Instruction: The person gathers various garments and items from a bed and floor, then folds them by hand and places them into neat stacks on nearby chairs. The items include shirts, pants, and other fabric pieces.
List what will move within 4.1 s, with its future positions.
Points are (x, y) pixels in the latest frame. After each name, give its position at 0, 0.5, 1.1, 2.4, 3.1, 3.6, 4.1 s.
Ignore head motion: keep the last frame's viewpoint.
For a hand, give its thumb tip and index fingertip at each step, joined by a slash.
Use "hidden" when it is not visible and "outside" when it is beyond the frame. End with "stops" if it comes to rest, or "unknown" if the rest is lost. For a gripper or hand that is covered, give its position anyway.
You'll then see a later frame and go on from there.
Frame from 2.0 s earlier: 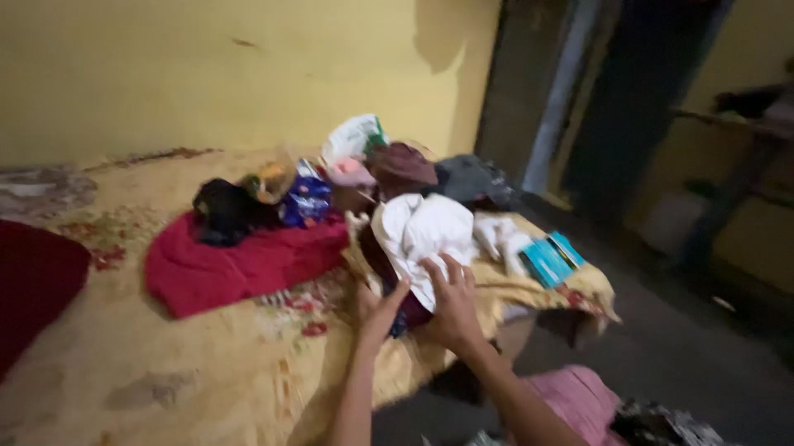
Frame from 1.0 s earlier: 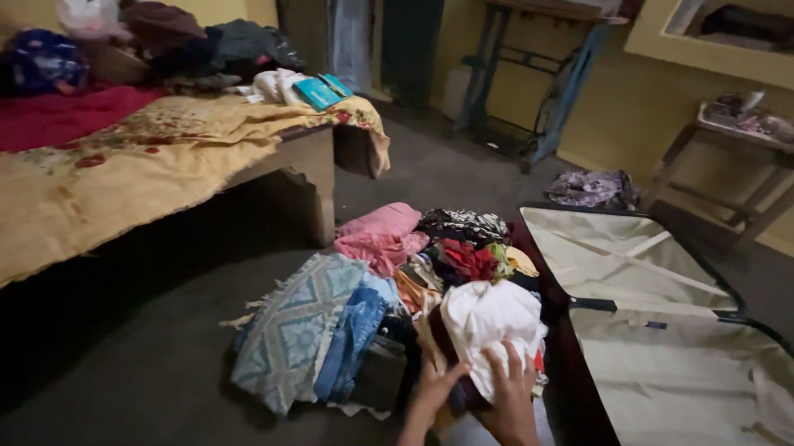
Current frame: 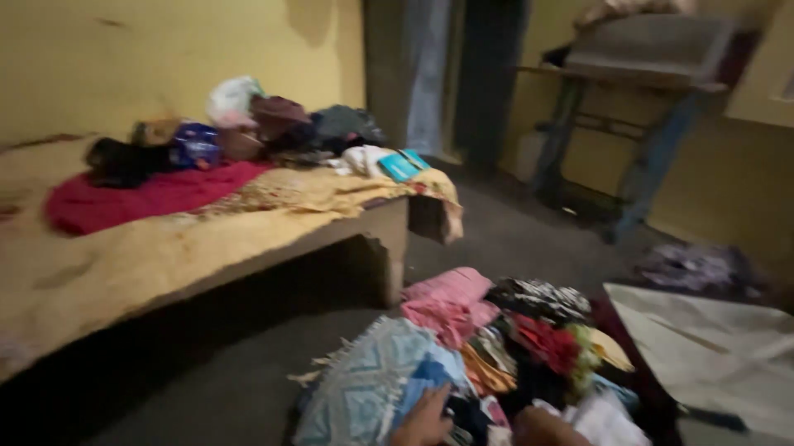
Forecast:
teal cardboard packet: (403, 164) (403, 164) (387, 156) (349, 147) (336, 131) (359, 152) (385, 269)
crumpled white cloth: (360, 161) (360, 161) (351, 147) (340, 165) (339, 151) (338, 139) hidden
mauve and dark clothes bundle: (298, 126) (298, 126) (298, 126) (298, 126) (272, 92) (285, 111) (339, 169)
left hand: (452, 423)/(446, 380) (355, 187)/(356, 179) (357, 148)/(329, 147) (330, 152)/(335, 154) (298, 153)/(298, 156) (341, 177)/(335, 177) (372, 260)/(356, 254)
right hand: (514, 428)/(514, 423) (382, 201)/(385, 197) (369, 174)/(386, 145) (300, 129)/(292, 98) (296, 134)/(291, 105) (309, 148)/(308, 112) (353, 216)/(386, 187)

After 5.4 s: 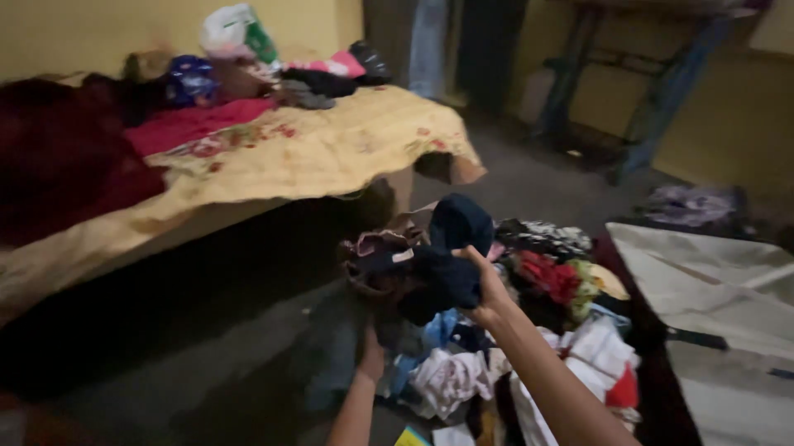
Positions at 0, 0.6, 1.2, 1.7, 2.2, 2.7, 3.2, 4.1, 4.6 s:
mauve and dark clothes bundle: (409, 270) (301, 353) (280, 365) stops
maroon garment: (68, 161) (68, 161) (68, 161) (68, 161) (68, 161) (25, 177) (92, 208) (314, 223) (490, 279)
left hand: (367, 311)/(368, 305) (259, 372)/(268, 380) (234, 352)/(223, 366) outside outside outside (10, 207)/(61, 220) (290, 240)/(293, 245) (471, 296)/(455, 293)
right hand: (463, 250)/(455, 257) (335, 321)/(321, 333) (315, 298)/(314, 307) (133, 154)/(136, 140) (82, 201)/(41, 123) (99, 195)/(85, 178) (152, 242)/(138, 220) (354, 215)/(333, 226) (529, 293)/(538, 274)

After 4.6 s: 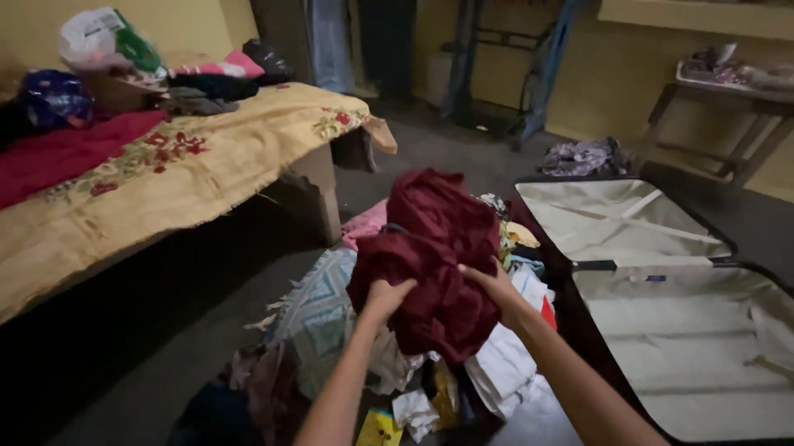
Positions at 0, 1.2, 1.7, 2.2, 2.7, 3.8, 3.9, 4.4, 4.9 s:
maroon garment: (431, 263) hidden hidden hidden hidden hidden (363, 207) stops
bright pinkish-red cloth: (68, 155) (68, 155) (79, 123) (106, 144) (118, 138) (96, 110) (103, 105) (102, 50) (138, 51)
bunch of black cap and blue and yellow packets: (37, 105) (37, 105) (37, 105) (123, 113) (124, 120) (138, 117) (147, 120) (247, 194) (301, 228)
left hand: (415, 281)/(401, 281) (8, 107)/outside (101, 165)/(75, 159) (123, 206)/(86, 199) (129, 156)/(79, 134) (124, 169)/(83, 165) (141, 183)/(101, 185) (225, 239)/(202, 234) (279, 263)/(270, 251)
right hand: (461, 269)/(469, 251) (182, 83)/(179, 67) (159, 116)/(170, 114) (136, 111)/(189, 94) (145, 95)/(171, 99) (181, 144)/(194, 119) (186, 144)/(196, 119) (277, 222)/(288, 207) (324, 243)/(328, 247)

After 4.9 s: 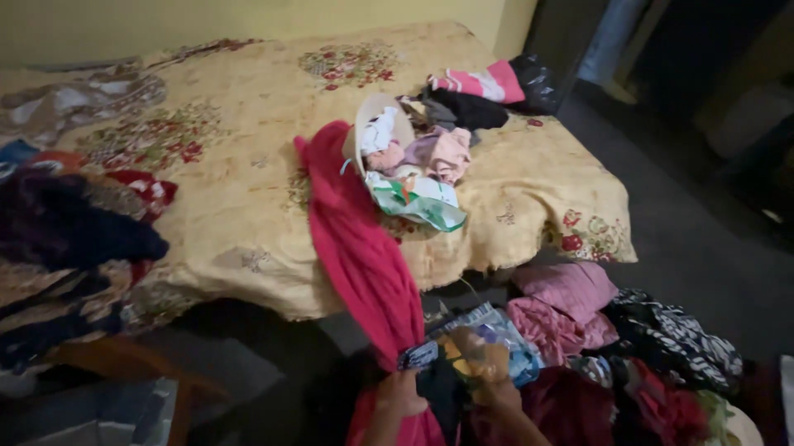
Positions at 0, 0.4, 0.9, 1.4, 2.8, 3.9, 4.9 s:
bright pinkish-red cloth: (370, 273) (312, 268) (312, 268) (312, 268) (401, 347) hidden hidden
bunch of black cap and blue and yellow packets: (465, 365) (452, 391) (423, 383) stops
beige hat with small clothes and white-green bag: (399, 161) (399, 161) (399, 161) (380, 199) (529, 358) hidden hidden
lilac and pink sock: (422, 149) (422, 149) (422, 149) (422, 149) (422, 149) (454, 28) (405, 79)
pink striped towel with dark socks: (475, 92) (475, 92) (475, 92) (475, 92) (475, 92) (475, 92) (417, 113)
left hand: (423, 397)/(418, 368) (417, 389)/(407, 376) (383, 234)/(358, 183) (349, 230)/(357, 213) (526, 339)/(527, 315) (402, 151)/(373, 132) (407, 131)/(379, 110)
right hand: (480, 373)/(483, 369) (486, 395)/(525, 368) (447, 249)/(483, 200) (424, 238)/(441, 163) (554, 362)/(559, 327) (467, 69)/(467, 61) (422, 128)/(421, 99)

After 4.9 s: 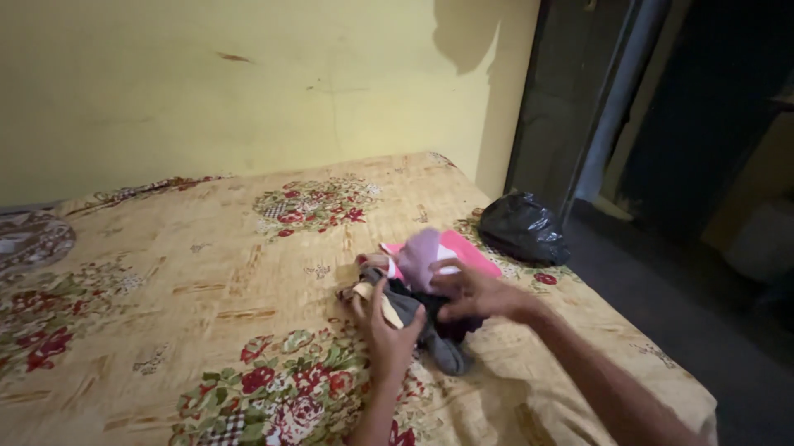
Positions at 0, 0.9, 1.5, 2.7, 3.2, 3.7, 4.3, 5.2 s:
lilac and pink sock: (422, 258) (426, 255) (432, 391) hidden hidden hidden hidden hidden
pink striped towel with dark socks: (434, 285) (430, 297) (411, 330) outside outside outside stops
black plastic bag: (522, 228) (458, 214) (494, 286) outside outside hidden hidden hidden
left hand: (420, 307)/(378, 278) (422, 301)/(394, 277) (444, 382)/(384, 346) outside outside outside outside outside
right hand: (444, 308)/(438, 261) (437, 289)/(443, 263) (452, 387)/(463, 369) outside unknown

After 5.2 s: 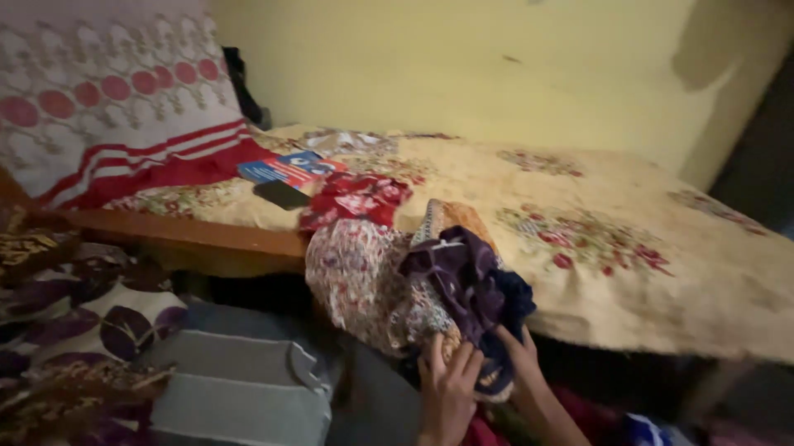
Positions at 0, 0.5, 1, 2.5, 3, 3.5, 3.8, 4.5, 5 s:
navy, purple and patterned clothes bundle: (447, 291) outside outside outside stops
red floral cloth: (356, 201) (356, 201) (356, 201) (454, 285) outside outside stops
right hand: (497, 326)/(499, 317) outside outside (481, 289)/(497, 268) outside unknown

